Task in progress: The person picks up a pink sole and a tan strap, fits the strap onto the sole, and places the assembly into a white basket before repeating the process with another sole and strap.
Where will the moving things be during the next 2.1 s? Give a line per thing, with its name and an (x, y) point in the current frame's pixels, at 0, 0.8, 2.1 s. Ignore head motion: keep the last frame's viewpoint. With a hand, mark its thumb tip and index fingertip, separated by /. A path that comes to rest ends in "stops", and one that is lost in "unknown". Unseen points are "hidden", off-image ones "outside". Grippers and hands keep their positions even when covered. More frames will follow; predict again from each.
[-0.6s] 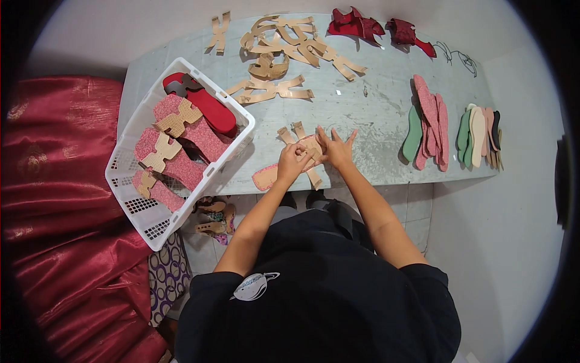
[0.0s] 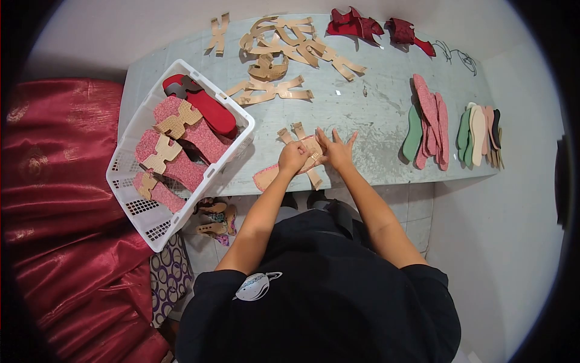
left hand: (312, 154)/(303, 154) (309, 153)/(303, 153) (311, 156)/(303, 140)

